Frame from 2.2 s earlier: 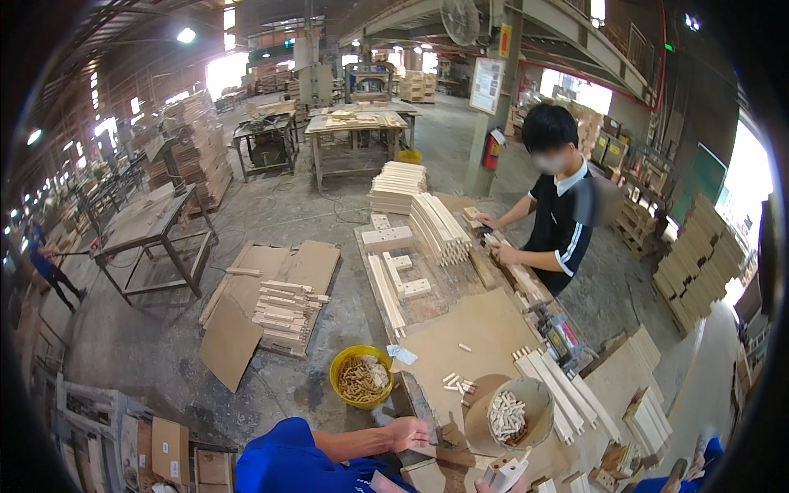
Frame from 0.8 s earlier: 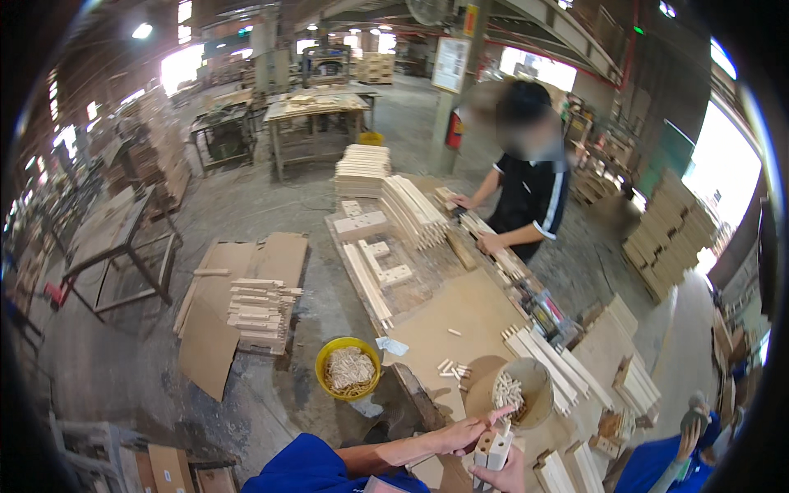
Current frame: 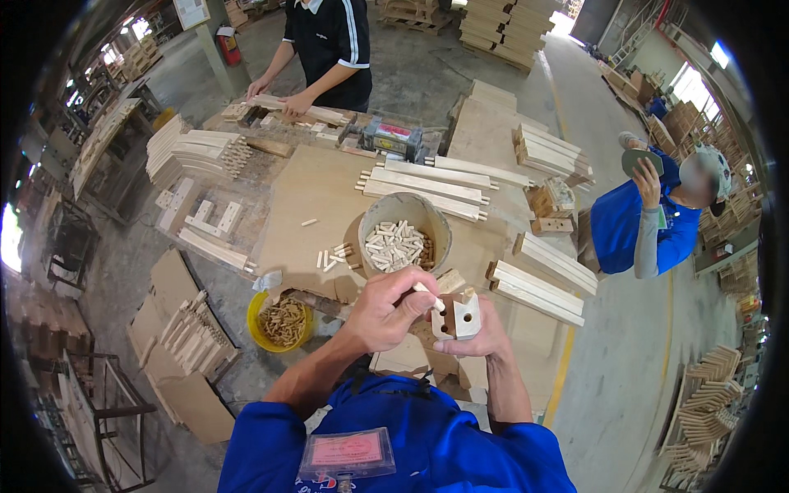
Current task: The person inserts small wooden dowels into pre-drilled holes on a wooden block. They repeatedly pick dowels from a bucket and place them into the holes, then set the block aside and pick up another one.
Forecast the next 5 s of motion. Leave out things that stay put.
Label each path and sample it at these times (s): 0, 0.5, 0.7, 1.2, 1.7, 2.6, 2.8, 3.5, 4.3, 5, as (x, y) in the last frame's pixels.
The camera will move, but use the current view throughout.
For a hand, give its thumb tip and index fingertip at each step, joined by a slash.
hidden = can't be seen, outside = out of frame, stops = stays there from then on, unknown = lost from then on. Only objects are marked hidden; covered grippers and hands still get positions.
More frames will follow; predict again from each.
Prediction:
pair of drilled wooden rails: (456, 320) (455, 313) (456, 322) (482, 290) (473, 305) (442, 297) (442, 295) (423, 331) (433, 330) (458, 325)
small wooden dowel: (428, 296) (448, 291) (445, 308) (493, 262) (479, 274) (430, 269) (429, 269) hidden hidden hidden
small wooden dowel: hidden hidden hidden hidden (436, 225) (430, 276) (429, 273) hidden hidden hidden
left hand: (432, 297)/(432, 291) (437, 298)/(433, 292) (439, 310)/(435, 301) (405, 233)/(405, 234) (432, 229)/(440, 220) (427, 270)/(426, 271) (430, 268)/(429, 268) (413, 294)/(409, 294) (334, 263)/(334, 260) (396, 245)/(395, 238)
right hand: (436, 346)/(439, 316) (437, 338)/(438, 301) (442, 343)/(442, 302) (458, 312)/(471, 279) (455, 325)/(466, 291) (427, 305)/(447, 275) (432, 304)/(450, 273) (422, 337)/(424, 305) (425, 342)/(428, 310) (444, 338)/(457, 307)

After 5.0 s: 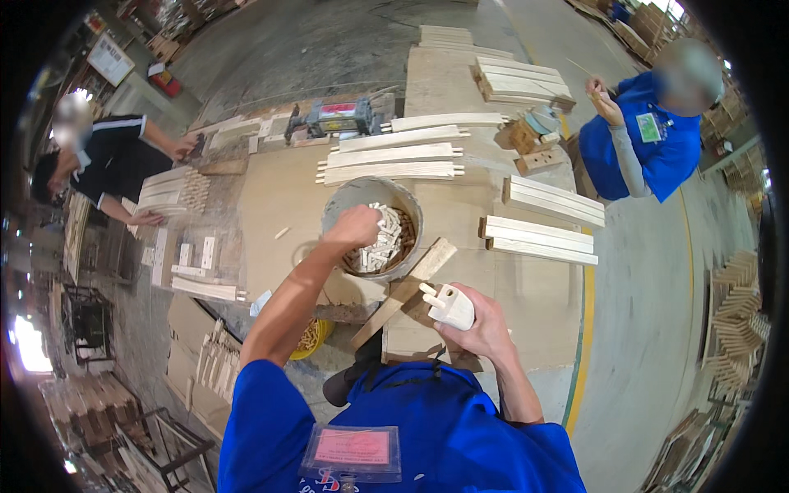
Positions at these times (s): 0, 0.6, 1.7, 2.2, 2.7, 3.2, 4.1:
pair of drilled wooden rails: (454, 309) (434, 330) (464, 290) (447, 294) (457, 304) (451, 285) (507, 282)
flat wooden striking stick: (404, 292) (404, 292) (404, 292) (404, 292) hidden hidden (415, 240)
left hand: (375, 230)/(372, 224) (402, 321)/(398, 316) (371, 244)/(372, 241) (404, 272)/(411, 276) (414, 271)/(419, 277) (414, 282)/(409, 275) (381, 325)/(373, 308)
right hand: (441, 327)/(449, 290) (433, 341)/(426, 306) (452, 309)/(462, 272) (424, 315)/(435, 273) (431, 329)/(446, 274) (421, 310)/(441, 270) (477, 291)/(498, 259)

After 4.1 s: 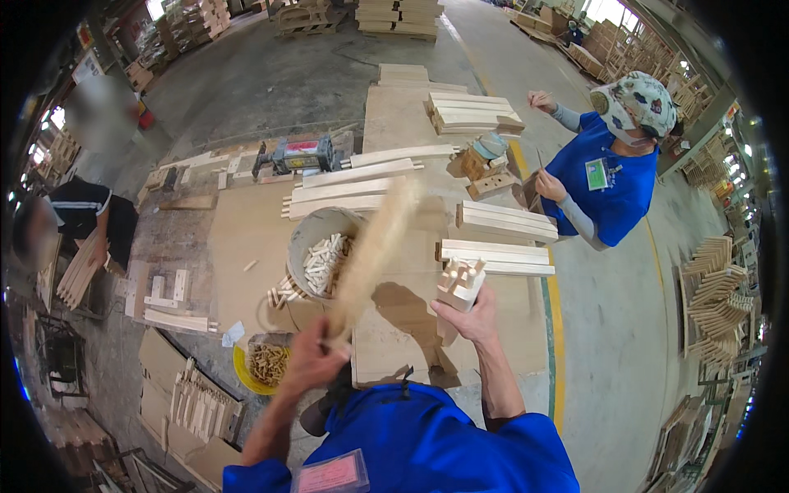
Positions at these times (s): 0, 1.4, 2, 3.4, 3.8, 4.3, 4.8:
pair of drilled wooden rails: (460, 290) (527, 302) (408, 300) (417, 325) (417, 327) (419, 322) (405, 328)
flat wooden striking stick: (370, 261) (382, 320) stops
left hand: (345, 343)/(336, 328) (364, 359)/(350, 335) (429, 310)/(416, 278) (317, 284)/(314, 278) (270, 272)/(260, 268) (352, 259)/(353, 252) (364, 311)/(370, 300)
right hand: (432, 302)/(448, 270) (606, 294)/(599, 271) (446, 347)/(472, 313) (414, 346)/(413, 317) (419, 350)/(418, 320) (416, 343)/(417, 312) (408, 349)/(405, 318)

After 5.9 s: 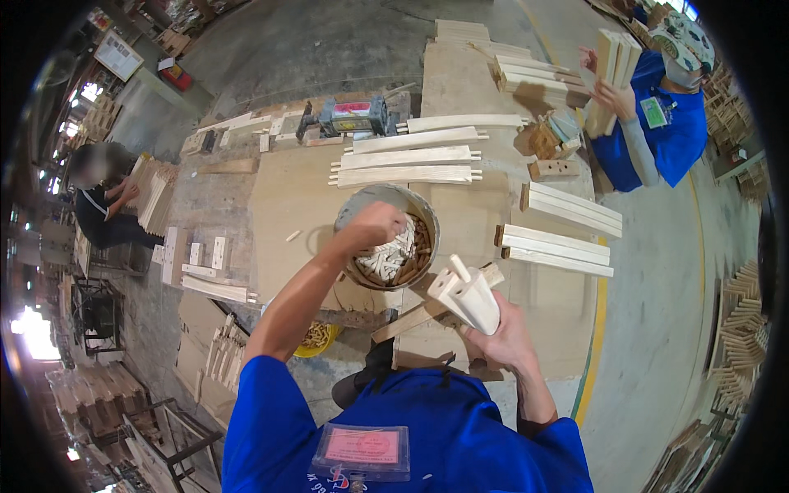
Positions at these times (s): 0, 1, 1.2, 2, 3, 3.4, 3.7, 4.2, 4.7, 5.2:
pair of drilled wooden rails: (470, 303) (460, 335) (453, 335) (486, 313) (463, 314) (454, 300) (500, 272) (483, 293) (451, 314) (433, 335)
small wooden dowel: (460, 267) (452, 313) (438, 311) (486, 284) (456, 285) (449, 271) (507, 228) (484, 258) (438, 279) hidden
small wooden dowel: hidden (423, 326) (435, 313) (467, 277) (432, 274) (431, 257) (487, 216) (465, 251) hidden hidden
small wooden dowel: hidden hidden hidden hidden (416, 297) (414, 269) (474, 226) (453, 260) hidden hidden
left hand: (400, 226)/(406, 224) (417, 328)/(422, 322) (414, 322)/(416, 317) (413, 248)/(414, 245) (417, 297)/(417, 292) (417, 269)/(421, 260) (403, 249)/(397, 239) (391, 238)/(396, 233) (395, 330)/(414, 318) (378, 343)/(400, 335)
right hand: (466, 330)/(473, 295) (458, 361)/(457, 328) (454, 361)/(456, 334) (478, 344)/(489, 312) (456, 336)/(468, 308) (446, 321)/(460, 289) (481, 296)/(498, 270) (472, 327)/(485, 294) (445, 351)/(452, 312) (438, 372)/(435, 332)

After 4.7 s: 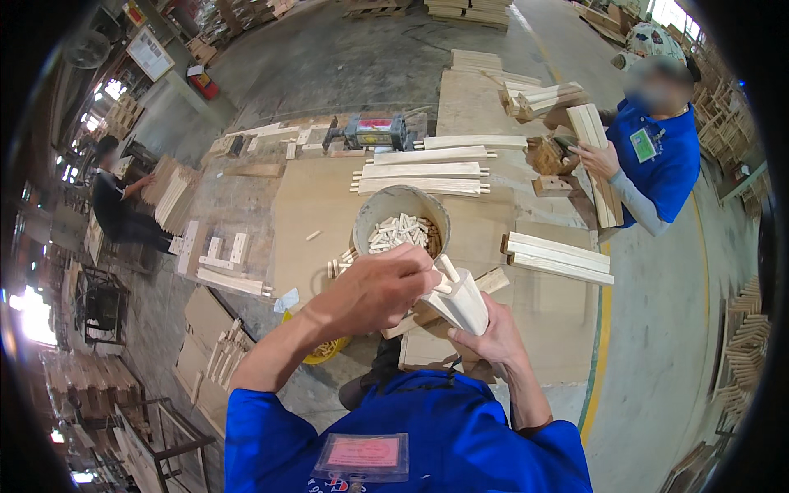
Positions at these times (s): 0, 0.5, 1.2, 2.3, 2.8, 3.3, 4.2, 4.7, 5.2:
pair of drilled wooden rails: (459, 302) (442, 321) (553, 309) (501, 277) (596, 300) (414, 117) (428, 167) stops
pair of drilled wooden rails: (560, 263) (560, 263) (560, 263) (560, 263) (560, 263) (560, 263) (559, 264) (556, 278) (522, 303)
flat wooden striking stick: (425, 312) (425, 312) (458, 291) (476, 248) (448, 324) (451, 322) (445, 285) (431, 296) (431, 296)
left hand: (409, 299)/(426, 285) (392, 315)/(412, 305) (433, 326)/(431, 306) (375, 286)/(369, 252) (421, 348)/(412, 329) (431, 345)/(424, 327) (428, 324)/(422, 299) (397, 251)/(396, 238) (419, 254)/(413, 256)
right hand: (453, 335)/(460, 300) (446, 356)/(444, 319) (532, 317)/(546, 281) (484, 298)/(493, 254) (653, 315)/(651, 298) (420, 144)/(423, 113) (533, 278)/(530, 248) (533, 282)/(535, 260) (499, 313)/(523, 279)

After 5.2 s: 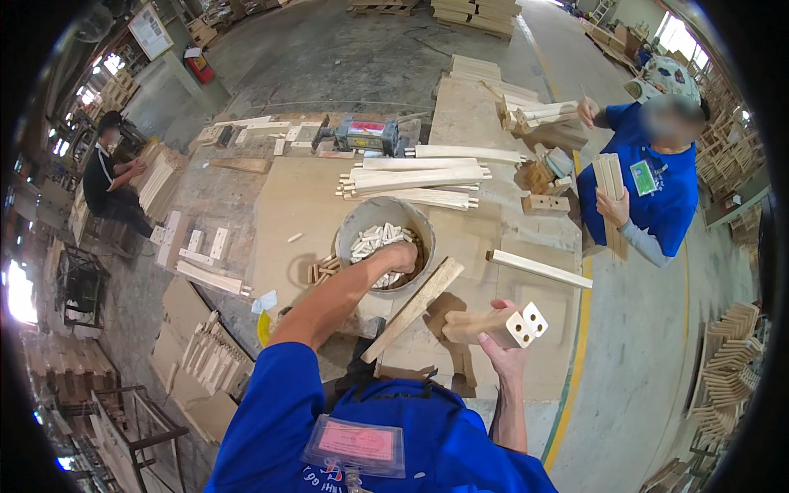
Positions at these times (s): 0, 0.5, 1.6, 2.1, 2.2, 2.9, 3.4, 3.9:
pair of drilled wooden rails: (503, 325) (478, 295) (412, 320) (455, 323) (478, 311) (450, 297) (433, 301) (441, 303)
small wooden dowel: hidden hidden hidden hidden hidden (405, 237) (451, 291) hidden
left hand: (404, 265)/(397, 266) (391, 255)/(397, 257) (393, 319)/(414, 307) (405, 263)/(400, 258) (405, 264)/(403, 260) (406, 243)/(407, 240) (441, 295)/(440, 290) (448, 280)/(443, 277)
right hand: (480, 335)/(506, 303) (452, 316)/(477, 285) (399, 336)/(412, 294) (431, 331)/(455, 292) (449, 318)/(474, 285) (439, 321)/(463, 288) (421, 319)/(445, 285) (424, 312)/(448, 277)

